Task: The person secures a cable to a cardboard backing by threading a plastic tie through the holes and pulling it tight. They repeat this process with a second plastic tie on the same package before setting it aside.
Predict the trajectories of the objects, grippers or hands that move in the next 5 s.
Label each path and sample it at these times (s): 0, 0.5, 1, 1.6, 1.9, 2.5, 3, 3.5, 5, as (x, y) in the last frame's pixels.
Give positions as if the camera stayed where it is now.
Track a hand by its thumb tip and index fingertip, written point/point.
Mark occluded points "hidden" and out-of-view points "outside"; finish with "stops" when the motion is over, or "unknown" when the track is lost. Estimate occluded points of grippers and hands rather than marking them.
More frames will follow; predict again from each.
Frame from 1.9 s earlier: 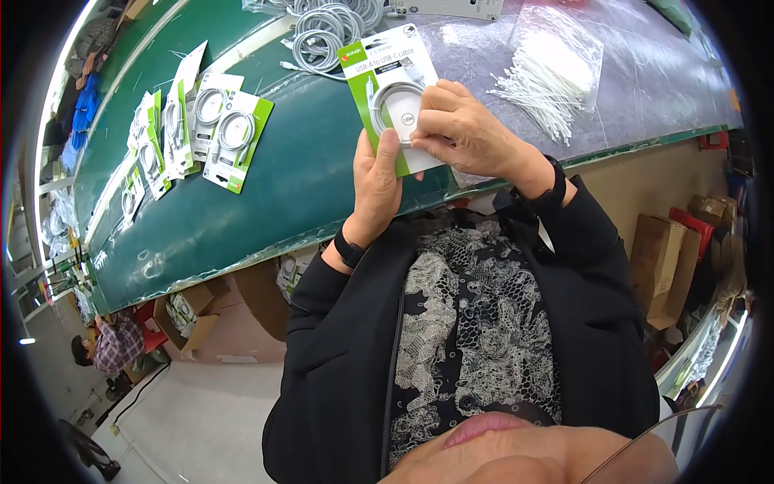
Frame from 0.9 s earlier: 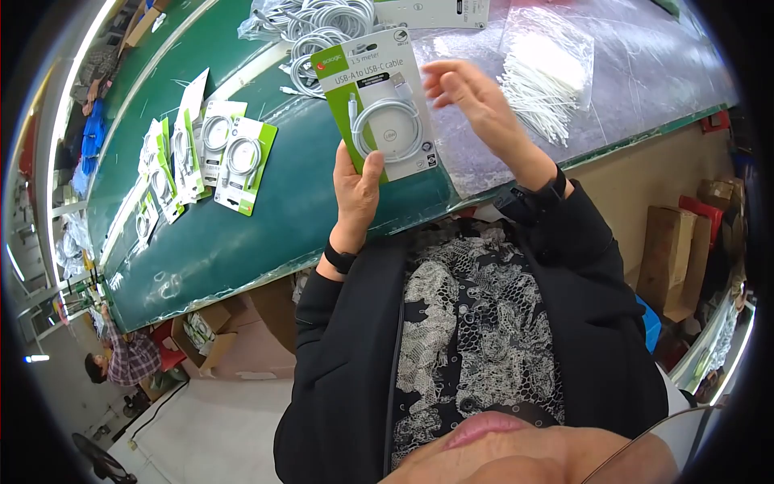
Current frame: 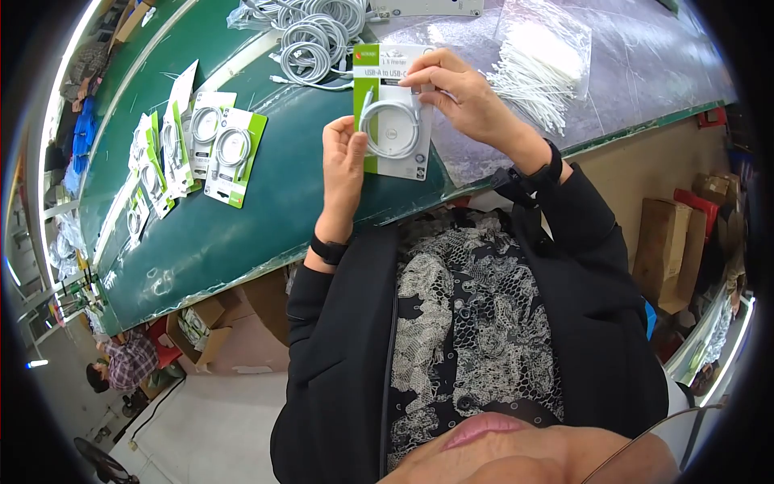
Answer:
green and white card with attached cable: (392, 111) (401, 135) (407, 139) (402, 137) (420, 133) (400, 109) (427, 117) (415, 122) (156, 206)
left hand: (370, 133)/(362, 121) (422, 165)/(412, 161) (421, 164)/(413, 164) (421, 166)/(415, 164) (443, 174)/(436, 170) (419, 142)/(414, 124) (415, 156)/(412, 124) (395, 139)/(407, 127) (308, 74)/(304, 57)
right hand: (415, 105)/(409, 88) (437, 105)/(430, 101) (430, 147)/(427, 144) (440, 136)/(437, 125) (450, 135)/(434, 133) (456, 123)/(436, 115) (447, 103)/(430, 90) (415, 127)/(401, 106) (395, 111)/(387, 100)

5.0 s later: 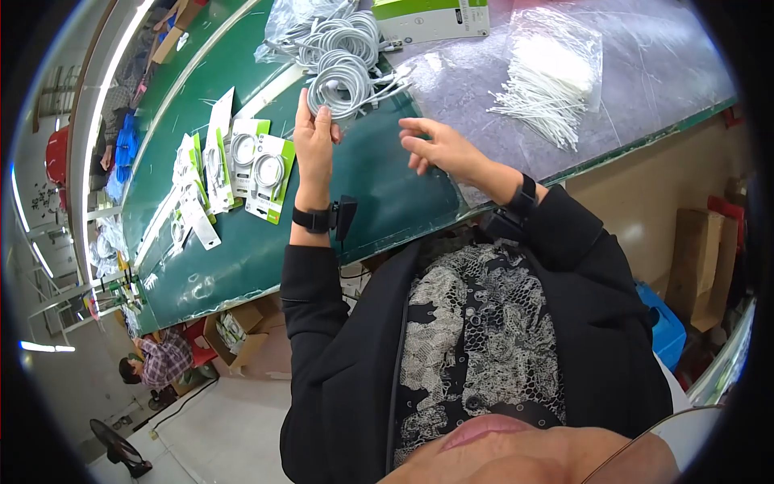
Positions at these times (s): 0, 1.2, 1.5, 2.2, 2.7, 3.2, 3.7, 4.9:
coiled gray USB cable: (337, 93) (417, 116) (427, 122) (460, 125) (487, 97) (486, 103) (488, 112) (496, 115)
left hand: (327, 108)/(324, 91) (376, 134)/(397, 121) (389, 138)/(413, 128) (443, 103)/(445, 129) (457, 82)/(479, 106) (450, 91)/(477, 112) (455, 92)/(477, 117) (444, 90)/(459, 94)
right hand: (406, 139)/(401, 128) (478, 109)/(434, 111) (486, 101)/(446, 104) (470, 132)/(467, 140) (511, 109)/(509, 108) (520, 112)/(519, 116) (518, 103)/(503, 100) (518, 105)/(502, 94)

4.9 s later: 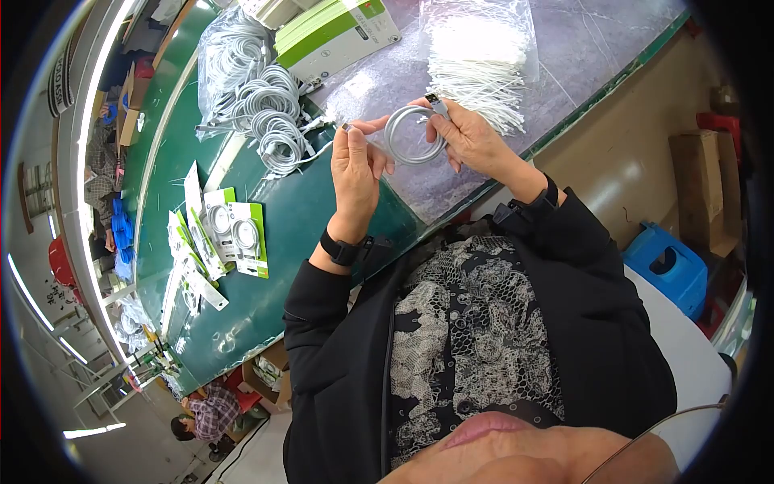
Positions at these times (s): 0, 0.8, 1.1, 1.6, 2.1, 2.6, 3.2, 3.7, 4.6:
coiled gray USB cable: (414, 134) (428, 101) (410, 85) (396, 69) (378, 101) (386, 115) (397, 121) (411, 122) (417, 134)
green and white cardboard backing card: (341, 46) (342, 39) (361, 50) (394, 62) (393, 87) (405, 100) (417, 112) (421, 114) (435, 124)
left hand: (353, 130)/(370, 127) (300, 29)/(281, 21) (320, 44)/(311, 44) (405, 128)/(400, 96) (373, 117)/(373, 103) (382, 132)/(383, 114) (403, 146)/(403, 121) (408, 149)/(407, 128) (418, 160)/(421, 142)
right hand: (433, 117)/(417, 108) (448, 93)/(426, 99) (436, 87)/(415, 90) (441, 81)/(416, 81) (429, 112)/(453, 67) (422, 145)/(406, 126) (429, 132)/(422, 128) (430, 154)/(414, 131) (444, 166)/(379, 114)

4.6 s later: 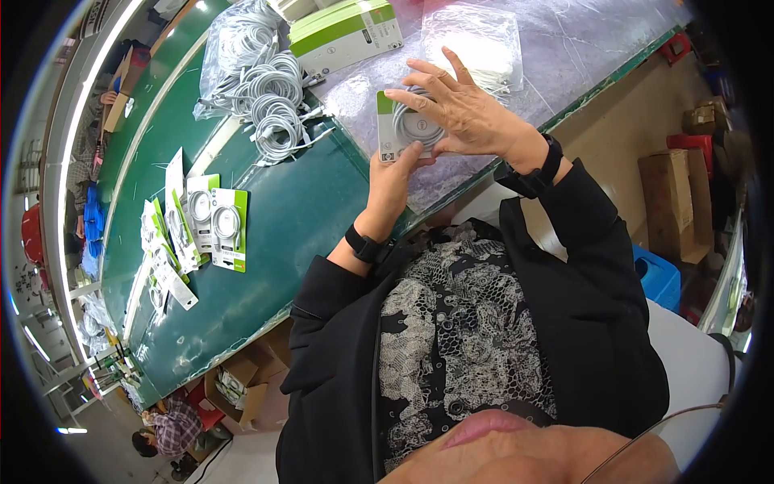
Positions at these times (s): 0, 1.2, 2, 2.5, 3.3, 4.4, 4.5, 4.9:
coiled gray USB cable: (418, 120) (400, 127) (343, 133) (350, 124) (377, 118) hidden hidden hidden
green and white cardboard backing card: (429, 121) (412, 121) (366, 120) (376, 114) (412, 112) (379, 67) (378, 67) (413, 83)
white plastic zip tie: hidden hidden hidden (464, 119) (440, 120) (424, 121) stops
left hand: (417, 144)/(419, 131) (403, 139)/(401, 120) (349, 141)/(342, 127) (351, 134)/(344, 121) (388, 130)/(384, 115) (374, 109)/(389, 100) (373, 110)/(388, 100) unknown
right hand: (440, 153)/(392, 93) (430, 141)/(421, 130) (478, 99)/(479, 95) (484, 105)/(483, 98) (453, 142)/(449, 130) (451, 134)/(461, 135) stops

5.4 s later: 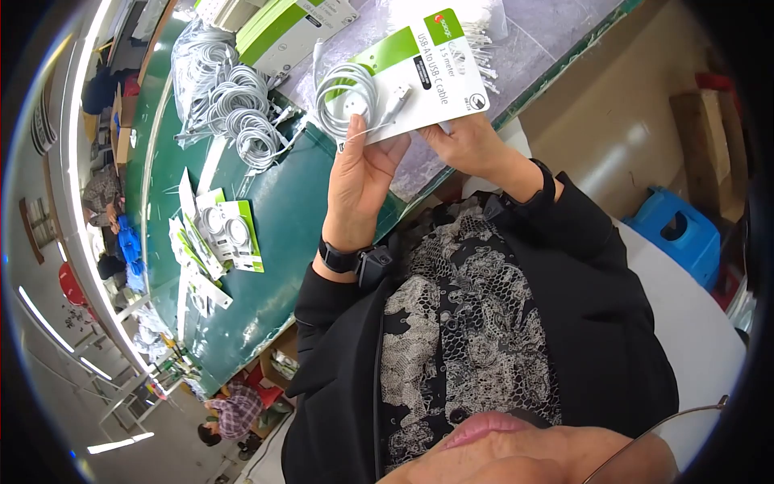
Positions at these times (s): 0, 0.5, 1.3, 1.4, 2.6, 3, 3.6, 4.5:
coiled gray USB cable: (346, 100) (367, 106) (373, 113) (380, 110) (392, 107) (403, 118) (421, 144) (459, 207)
green and white cardboard backing card: (403, 80) (415, 84) (406, 107) (405, 106) (392, 98) (402, 112) (425, 142) (417, 168)
white plastic zip tie: (377, 140) (392, 150) (422, 169) (422, 165) hidden hidden hidden hidden
left hand: (352, 118)/(370, 96) (374, 119)/(385, 103) (383, 131)/(389, 110) (386, 131)/(388, 109) (394, 134)/(382, 112) (399, 143)/(380, 124) (419, 179)/(390, 155) (403, 188)/(373, 172)
right hand: (411, 125)/(407, 105) (431, 115)/(426, 88) (426, 133)/(403, 116) (430, 133)/(406, 115) (431, 143)/(421, 143) (429, 136)/(423, 134) (428, 150)/(419, 137) (412, 162)/(359, 147)

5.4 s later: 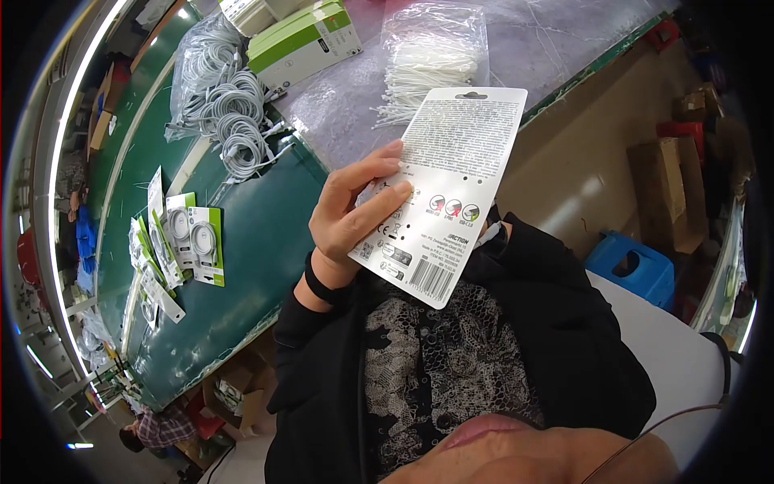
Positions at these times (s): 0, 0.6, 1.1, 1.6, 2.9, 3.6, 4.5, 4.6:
coiled gray USB cable: hidden hidden (370, 133) (381, 124) (377, 124) (388, 129) (402, 138) (407, 142)
green and white cardboard backing card: (441, 191) (444, 191) (360, 103) (372, 116) (370, 117) (378, 122) (409, 126) (413, 131)
white plastic zip tie: hidden hidden (413, 180) (400, 146) (397, 146) (404, 145) (412, 167) (413, 173)
left hand: (418, 203)/(411, 182) (414, 201)/(415, 180) (356, 139)/(347, 123) (367, 147)/(361, 129) (367, 150)/(354, 130) (378, 153)/(366, 137) (380, 160)/(386, 142) (385, 164)/(393, 146)
right hand: (413, 157)/(379, 155) (391, 164)/(356, 161) (403, 176)/(403, 161) (401, 149)/(406, 141) (410, 155)/(403, 145) (413, 151)/(408, 141) (422, 148)/(421, 125) (415, 157)/(411, 127)

